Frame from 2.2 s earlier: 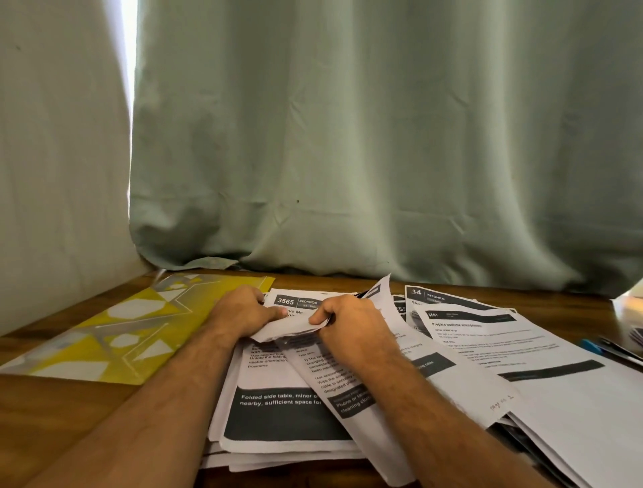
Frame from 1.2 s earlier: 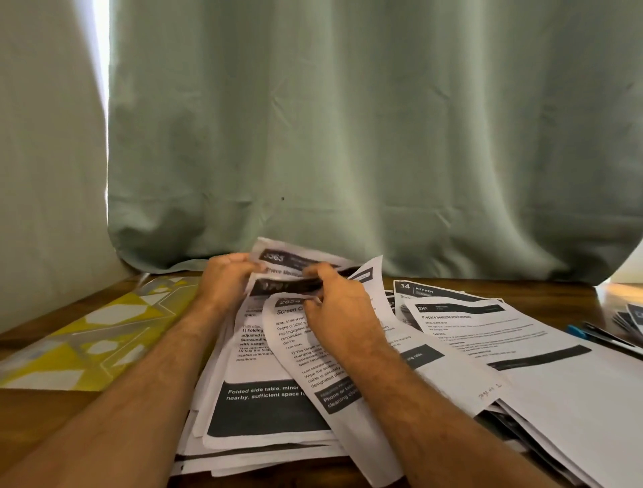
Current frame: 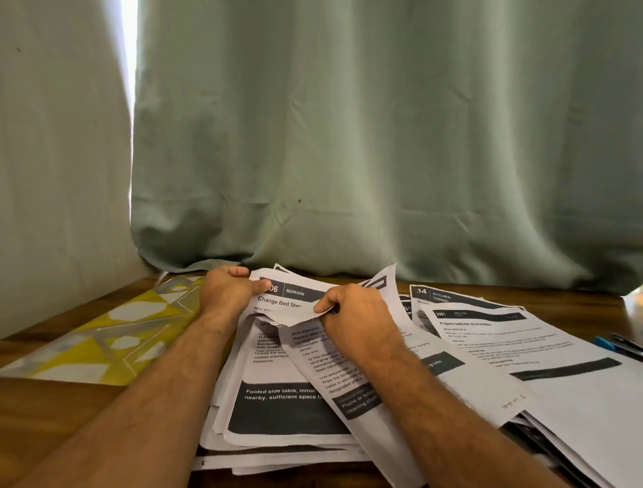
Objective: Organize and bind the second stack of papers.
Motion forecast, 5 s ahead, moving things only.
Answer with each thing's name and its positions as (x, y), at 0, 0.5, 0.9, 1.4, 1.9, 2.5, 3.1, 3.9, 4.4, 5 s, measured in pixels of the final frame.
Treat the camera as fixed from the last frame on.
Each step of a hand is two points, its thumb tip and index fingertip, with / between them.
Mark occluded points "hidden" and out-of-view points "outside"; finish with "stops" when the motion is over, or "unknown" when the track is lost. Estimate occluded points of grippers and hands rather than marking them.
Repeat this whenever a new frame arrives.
bundle of printed sheets headed 2652: (382, 372) (383, 372) (383, 371) (374, 347) (402, 152) (422, 373) (418, 380) (519, 355) (615, 412) (610, 422)
bed-changing sheet 3406: (291, 304) (293, 296) (290, 288) (300, 221) (285, 139) hidden hidden hidden hidden hidden
bedtime environment sheet: (548, 364) (548, 364) (548, 364) (548, 364) (548, 364) (548, 364) (548, 364) (521, 340) (511, 332) (523, 331)
side table sheet 2701: (279, 367) (277, 366) (276, 366) (284, 351) (280, 346) stops
left hand: (271, 285)/(251, 273) (251, 260)/(249, 259) (261, 262)/(261, 265) (266, 169)/(267, 167) outside (355, 290)/(372, 296) (357, 288)/(369, 284) (439, 281)/(442, 269) (463, 318)/(455, 298) (442, 297)/(441, 298)
right hand: (320, 314)/(313, 310) (322, 311)/(314, 309) (321, 298)/(311, 287) (323, 256)/(328, 221) outside (393, 262)/(384, 270) (370, 268)/(367, 264) (432, 247)/(428, 250) (532, 311)/(534, 311) (522, 312)/(525, 315)

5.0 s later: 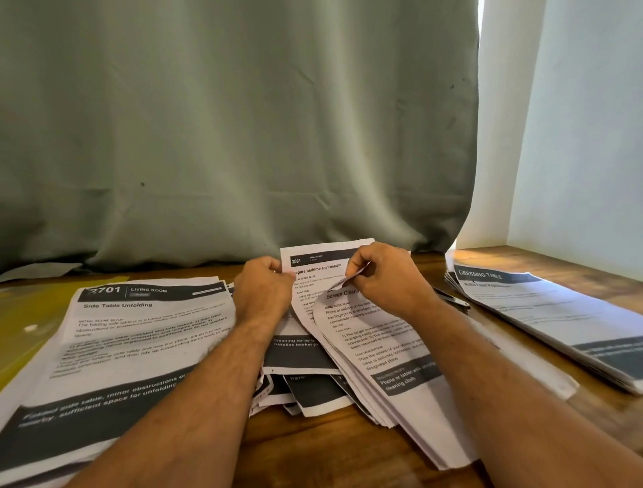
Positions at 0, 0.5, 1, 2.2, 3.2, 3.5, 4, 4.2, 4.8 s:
bundle of printed sheets headed 2652: (407, 352) (409, 344) (403, 345) (410, 335) (254, 295) (220, 365) (220, 373) (225, 368) (225, 356)
suitcase sheet 2945: hidden hidden hidden (300, 236) (155, 217) (173, 244) (197, 280) (183, 273) hidden
bedtime environment sheet: (327, 292) (333, 273) (332, 266) hidden (374, 314) stops
left hand: (291, 271)/(290, 273) (277, 263)/(280, 262) (311, 278)/(323, 278) (247, 142)/(250, 135) (165, 220)/(176, 221) (161, 308)/(168, 307) (150, 266)/(164, 265) (154, 258)/(170, 257) (139, 248)/(175, 258)
right hand: (352, 275)/(351, 277) (356, 269)/(360, 268) (348, 275)/(335, 268) (351, 265)/(344, 241) (224, 173)/(219, 180) (206, 278)/(198, 272) (183, 285)/(167, 290) (182, 272)/(168, 262) (173, 245)/(175, 227)

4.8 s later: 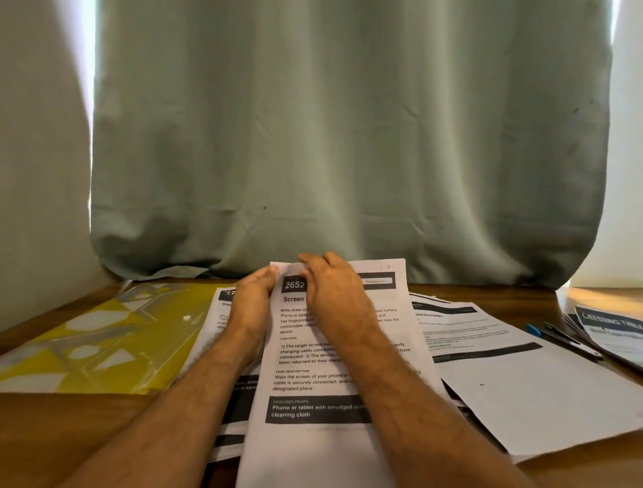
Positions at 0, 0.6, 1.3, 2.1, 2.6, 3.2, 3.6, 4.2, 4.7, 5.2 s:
bundle of printed sheets headed 2652: (337, 367) (326, 377) (325, 392) (324, 389) (322, 390) (325, 389) (323, 389) (322, 391) (320, 389) (328, 335)
medication sheet 3565: hidden hidden hidden hidden hidden (259, 313) (260, 315) (263, 300) (270, 276) (266, 197)
side table sheet 2701: (241, 357) (241, 357) (253, 350) (244, 361) (240, 358) (244, 362) (243, 362) (243, 362) (243, 359) (240, 347)
instant coffee sheet 2437: hidden hidden hidden (263, 314) (271, 292) (263, 330) (260, 329) (262, 326) hidden hidden
left hand: (274, 264)/(297, 275) (278, 267)/(286, 292) (250, 310)/(226, 289) (234, 300)/(233, 304) (248, 297)/(254, 298) (229, 304)/(218, 293) (234, 304)/(215, 295) (231, 290)/(228, 289) (227, 244)/(233, 249) (231, 143)/(225, 151)
right hand: (303, 264)/(302, 248) (310, 290)/(304, 281) (313, 346)/(303, 342) (308, 330)/(292, 321) (306, 320)/(290, 283) (304, 321)/(285, 304) (302, 318)/(283, 305) (301, 315)/(285, 304) (302, 305)/(287, 296) (311, 229)/(304, 216)

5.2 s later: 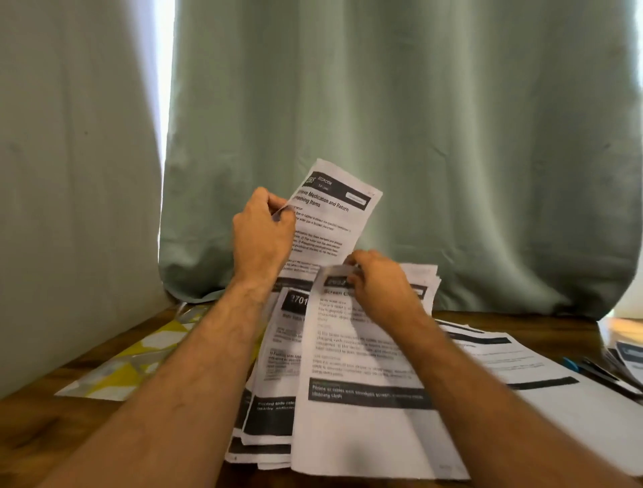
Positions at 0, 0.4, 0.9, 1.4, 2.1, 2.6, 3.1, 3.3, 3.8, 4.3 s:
bundle of printed sheets headed 2652: (370, 362) (372, 238) (397, 374) (392, 404) (393, 400) (441, 386) (527, 397) (523, 414) (527, 419) (528, 408)
medication sheet 3565: (316, 241) (305, 198) (333, 295) hidden hidden hidden hidden hidden hidden hidden
bedtime environment sheet: (527, 380) (527, 380) (527, 380) (527, 380) (527, 380) (527, 380) (471, 359) (455, 353) (479, 358) (469, 337)
left hand: (289, 198)/(284, 205) (317, 138)/(328, 130) (339, 320)/(357, 319) (337, 319)/(354, 333) (342, 325)/(348, 315) (375, 321)/(380, 313) (436, 323)/(451, 317) (427, 336)/(430, 327) (435, 332)/(434, 322) (403, 313)/(405, 305)
right hand: (353, 267)/(347, 255) (400, 120)/(379, 118) (382, 274)/(366, 271) (377, 316)/(368, 315) (353, 313)/(341, 300) (365, 306)/(364, 301) (487, 313)/(480, 314) (497, 342)/(486, 342) (489, 350)/(480, 350) (489, 331)/(476, 327)

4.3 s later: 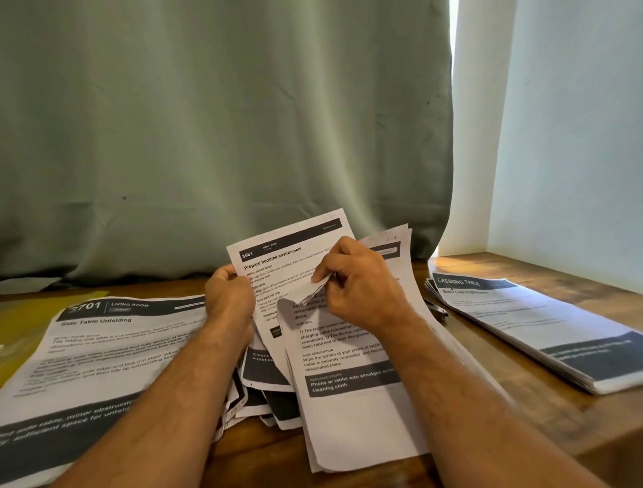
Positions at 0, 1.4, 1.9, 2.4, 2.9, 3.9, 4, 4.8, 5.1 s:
bundle of printed sheets headed 2652: (357, 347) (357, 353) (359, 341) (357, 348) (358, 355) (367, 366) (368, 367) (358, 353) (359, 347)
bedtime environment sheet: (301, 287) (303, 289) (281, 312) hidden hidden hidden hidden hidden hidden
left hand: (245, 275)/(248, 265) (260, 270)/(266, 263) (283, 278)/(294, 272) (310, 263)/(318, 275) (292, 269)/(307, 271) (271, 293)/(269, 294) (264, 284)/(267, 286) (269, 262)/(267, 246) (301, 247)/(315, 281)
right hand: (324, 278)/(313, 276) (324, 295)/(326, 291) (326, 260)/(320, 255) (330, 261)/(329, 256) (341, 288)/(332, 291) (355, 321)/(336, 330) (351, 319)/(336, 327) (334, 272)/(325, 273) (333, 257)/(327, 255)

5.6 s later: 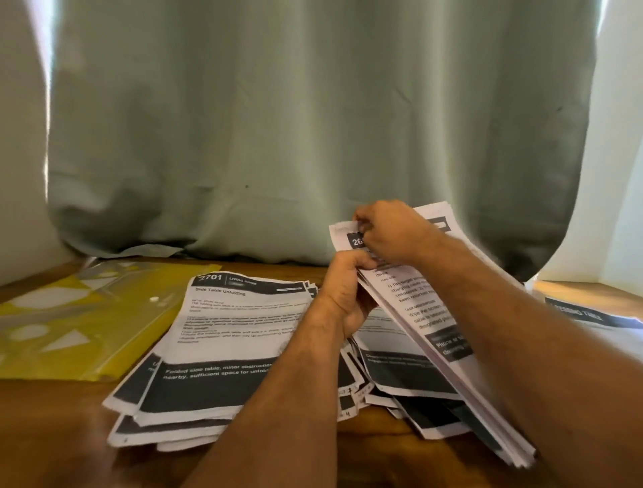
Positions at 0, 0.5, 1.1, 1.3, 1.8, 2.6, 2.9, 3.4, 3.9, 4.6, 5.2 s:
bundle of printed sheets headed 2652: (432, 312) (372, 316) (332, 374) (333, 374) (330, 373) (326, 375) (325, 374) (322, 372) (328, 376) (327, 369) (355, 205)
side table sheet 2701: (236, 332) (236, 332) (225, 335) (224, 334) (224, 336) (216, 342) (215, 338) (214, 338) (217, 359) (220, 340) (248, 351)
instant coffee sheet 2437: hidden hidden hidden hidden hidden (251, 280) (249, 272) (262, 264) (234, 239) (241, 223) (281, 88)
left hand: (378, 270)/(389, 256) (308, 251)/(333, 242) (232, 297)/(202, 270) (216, 282)/(205, 253) (218, 281)/(216, 282) (220, 281)/(231, 266) (217, 271)/(227, 258) (233, 260)/(241, 251) (172, 223)/(178, 180) (196, 207)/(202, 174) (245, 48)/outside
right hand: (369, 230)/(358, 231) (324, 216)/(314, 214) (295, 297)/(282, 296) (292, 304)/(280, 304) (288, 307)/(276, 275) (282, 305)/(265, 295) (281, 302)/(262, 273) (273, 296)/(267, 270) (284, 312)/(275, 307) (292, 298)/(286, 249) (368, 60)/(367, 53)

